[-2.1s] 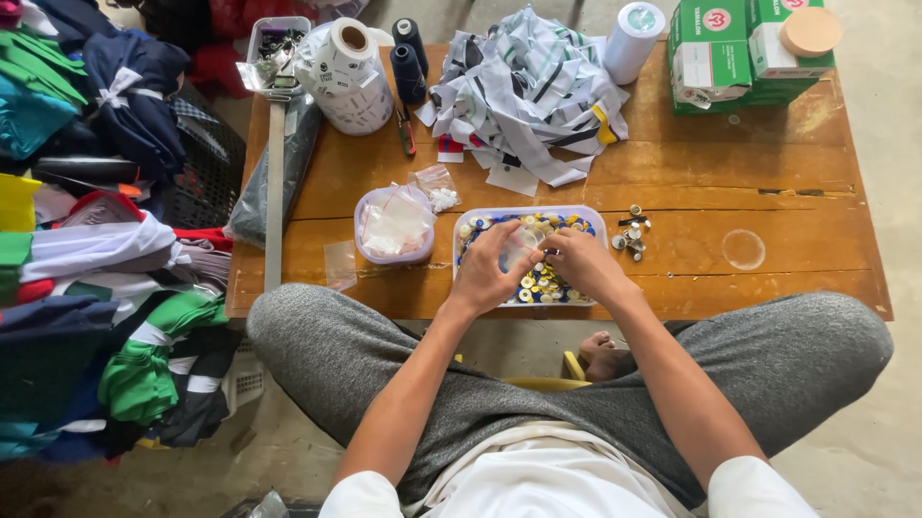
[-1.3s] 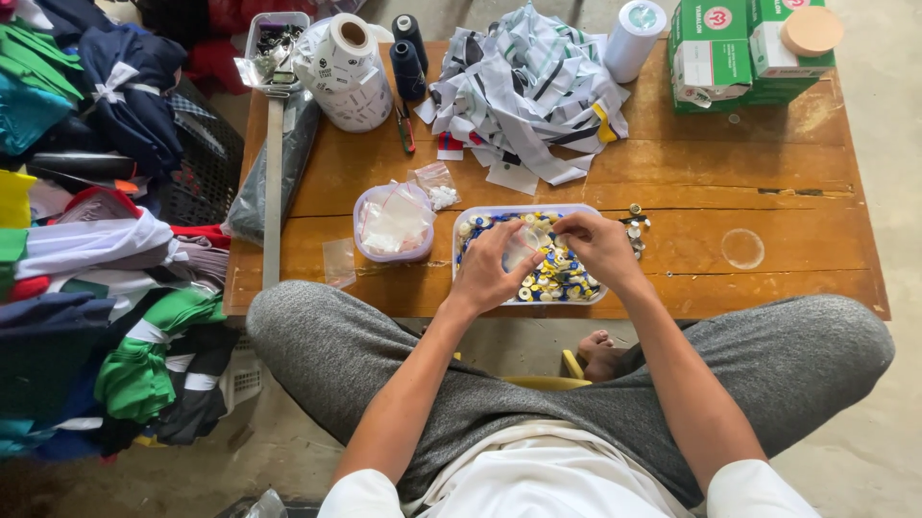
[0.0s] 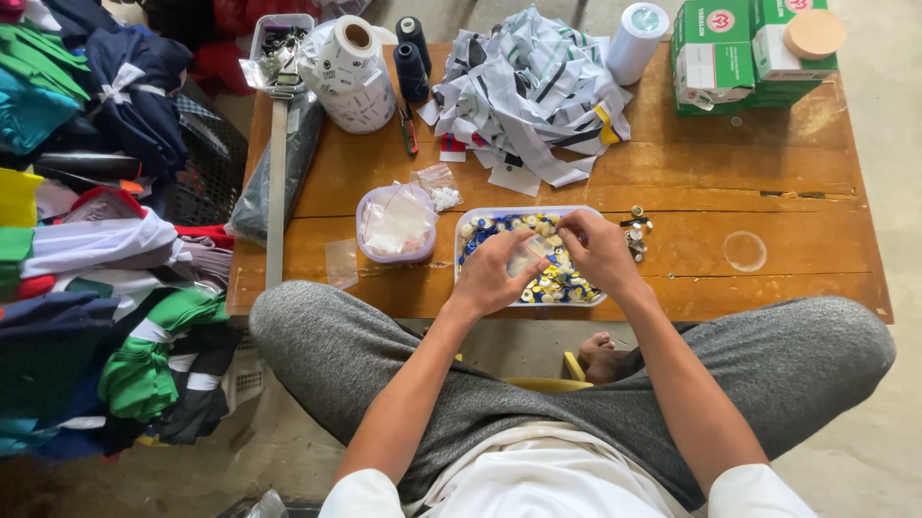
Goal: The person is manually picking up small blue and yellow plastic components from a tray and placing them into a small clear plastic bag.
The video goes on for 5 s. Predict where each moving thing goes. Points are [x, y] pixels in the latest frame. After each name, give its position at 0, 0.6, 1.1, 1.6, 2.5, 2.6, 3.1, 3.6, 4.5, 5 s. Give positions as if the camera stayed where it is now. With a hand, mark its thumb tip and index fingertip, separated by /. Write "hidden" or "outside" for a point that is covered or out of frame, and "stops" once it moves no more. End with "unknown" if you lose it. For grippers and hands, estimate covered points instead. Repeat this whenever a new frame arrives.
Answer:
small clear plastic bag: [527, 256] [528, 259] [520, 243] [516, 243] [513, 242] [513, 242] [513, 243] [514, 244] [528, 257] [503, 233]
left hand: [547, 265]/[535, 238] [548, 268]/[535, 238] [542, 245]/[536, 227] [535, 240]/[527, 222] [535, 240]/[526, 220] [535, 240]/[526, 220] [536, 241]/[528, 221] [538, 244]/[528, 224] [544, 265]/[533, 239] [521, 227]/[511, 218]
right hand: [560, 234]/[557, 226] [544, 245]/[542, 234] [553, 244]/[549, 226] [544, 264]/[537, 255] [564, 240]/[556, 226] [562, 241]/[554, 228] [544, 253]/[544, 246] [557, 239]/[549, 233] [541, 241]/[538, 232] [520, 270]/[511, 264]

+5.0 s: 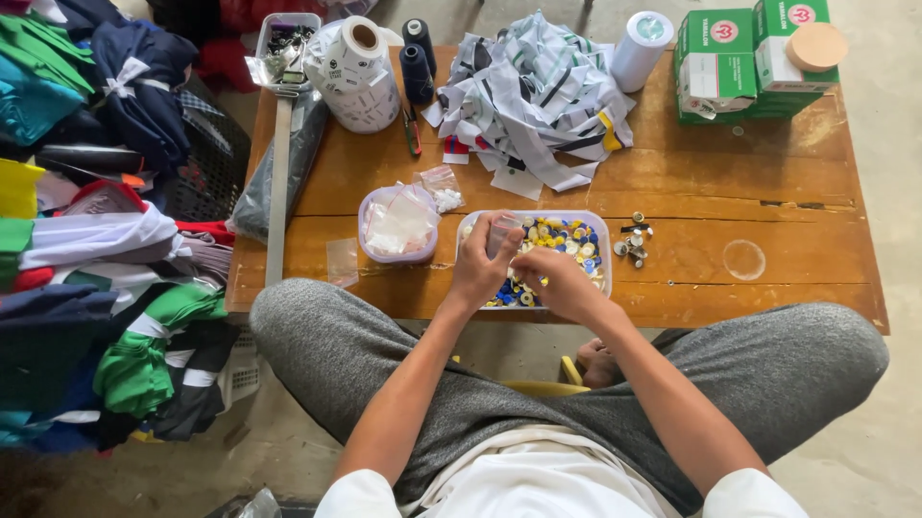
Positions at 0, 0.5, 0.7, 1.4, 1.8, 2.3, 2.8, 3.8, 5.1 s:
small clear plastic bag: [504, 237] [504, 238] [504, 239] [508, 242] [516, 247] [528, 257] [533, 265] [512, 245] [527, 257]
left hand: [522, 232]/[512, 222] [523, 231]/[513, 218] [523, 234]/[513, 221] [526, 237]/[517, 224] [538, 245]/[525, 231] [544, 261]/[533, 238] [549, 273]/[538, 243] [531, 237]/[522, 234] [543, 261]/[530, 240]
right hand: [520, 275]/[512, 268] [500, 301]/[501, 291] [500, 301]/[501, 294] [541, 261]/[531, 246] [552, 259]/[546, 245] [556, 261]/[548, 251] [551, 256]/[551, 240] [552, 270]/[546, 261] [563, 260]/[552, 251]

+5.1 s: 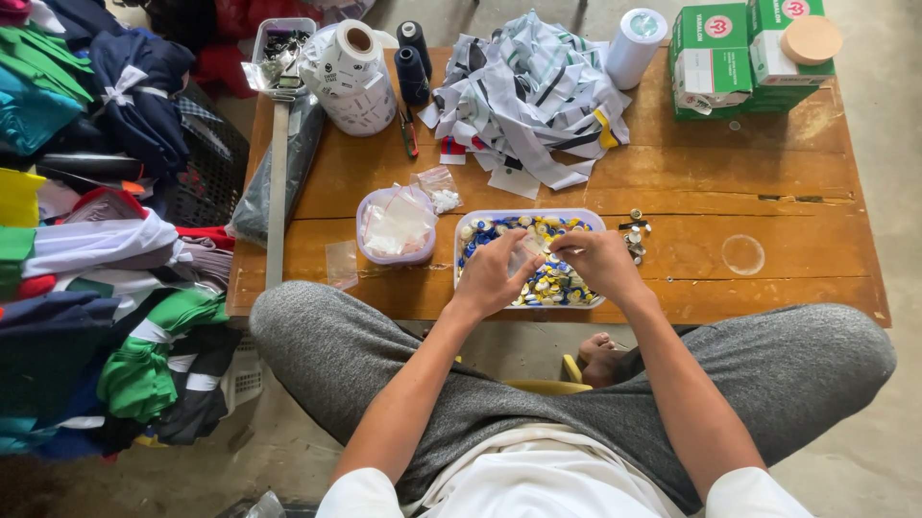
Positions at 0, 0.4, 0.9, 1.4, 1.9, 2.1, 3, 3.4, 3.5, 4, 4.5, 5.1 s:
small clear plastic bag: [526, 253] [530, 259] [525, 255] [540, 251] [541, 249] [531, 250] [510, 242] [510, 240] [510, 241] [514, 242] [519, 243] [531, 256]
left hand: [542, 258]/[529, 236] [544, 265]/[534, 236] [545, 264]/[533, 237] [547, 274]/[541, 256] [545, 269]/[542, 251] [548, 268]/[538, 231] [534, 242]/[517, 214] [535, 244]/[517, 219] [536, 245]/[518, 220] [538, 246]/[521, 223] [542, 252]/[525, 227] [547, 268]/[534, 239]
right hand: [562, 256]/[551, 247] [547, 248]/[543, 236] [537, 260]/[535, 247] [555, 245]/[548, 234] [557, 241]/[552, 231] [547, 250]/[543, 242] [557, 267]/[546, 256] [557, 261]/[552, 255] [560, 257]/[552, 251] [561, 259]/[552, 250] [556, 263]/[552, 256] [553, 246]/[542, 237]

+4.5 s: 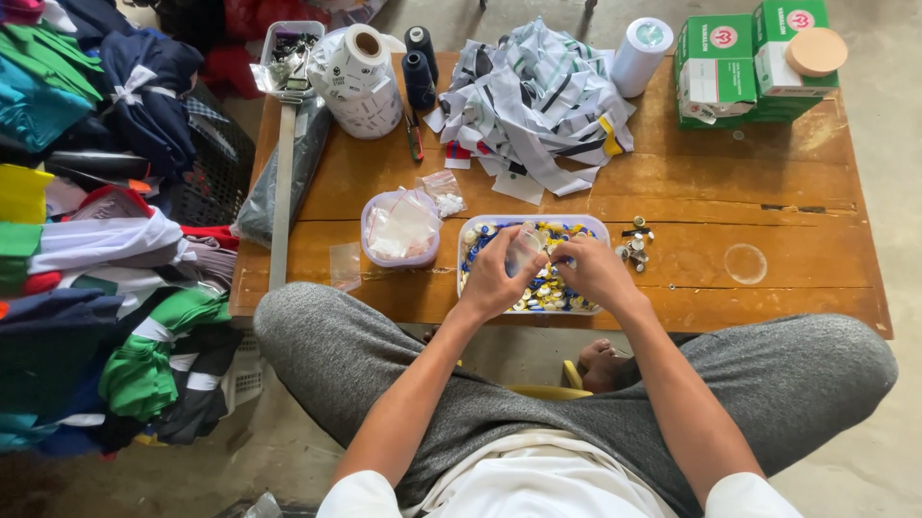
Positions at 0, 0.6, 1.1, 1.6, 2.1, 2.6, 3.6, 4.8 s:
small clear plastic bag: [524, 250] [536, 263] [529, 261] [535, 266] [531, 262] [544, 257] [532, 259] [528, 254]
left hand: [547, 260]/[531, 234] [552, 275]/[538, 247] [551, 267]/[537, 247] [549, 274]/[538, 252] [552, 271]/[536, 244] [550, 283]/[545, 263] [558, 277]/[544, 238] [548, 264]/[530, 236]
right hand: [560, 270]/[556, 263] [558, 253]/[547, 244] [571, 246]/[565, 237] [556, 255]/[555, 241] [547, 263]/[545, 248] [561, 254]/[556, 243] [548, 261]/[548, 256] [553, 257]/[548, 245]

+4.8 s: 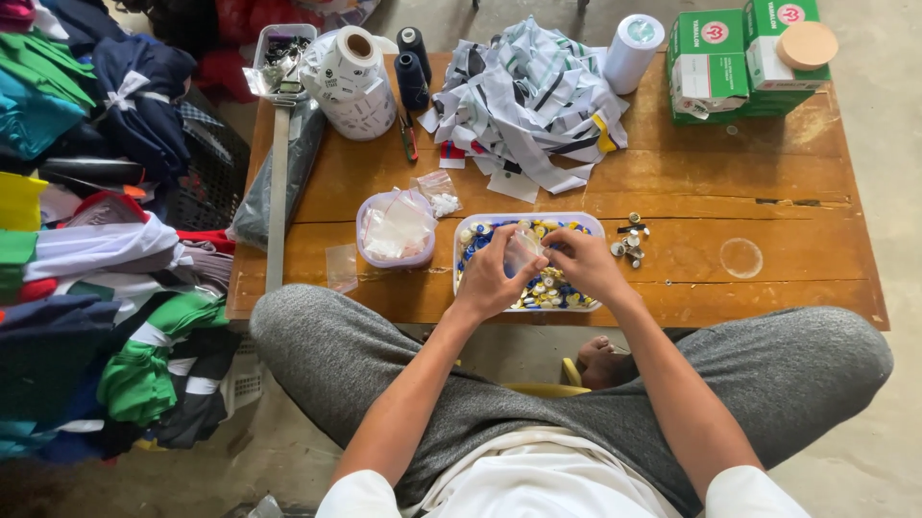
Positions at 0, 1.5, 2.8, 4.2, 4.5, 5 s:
left hand: [543, 262]/[524, 235] [546, 269]/[526, 242] [549, 263]/[533, 245] [551, 268]/[536, 245] [545, 278]/[537, 254] [543, 280]/[538, 255]

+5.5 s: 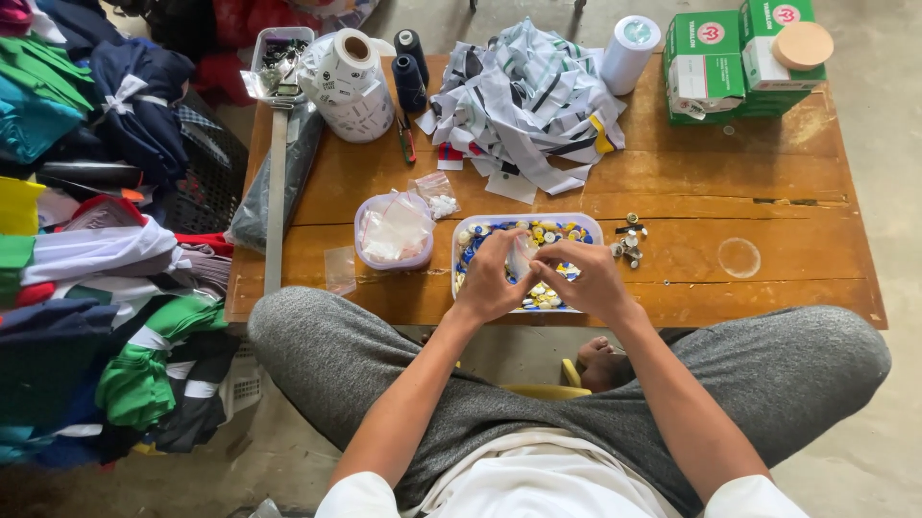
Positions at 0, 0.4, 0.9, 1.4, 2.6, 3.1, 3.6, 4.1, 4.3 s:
right hand: [535, 265]/[532, 259] [540, 257]/[534, 248] [539, 263]/[541, 238] [539, 256]/[537, 243] [561, 257]/[550, 244] [555, 268]/[550, 259] [554, 244]/[547, 232] [548, 247]/[542, 235] [554, 239]/[545, 233]

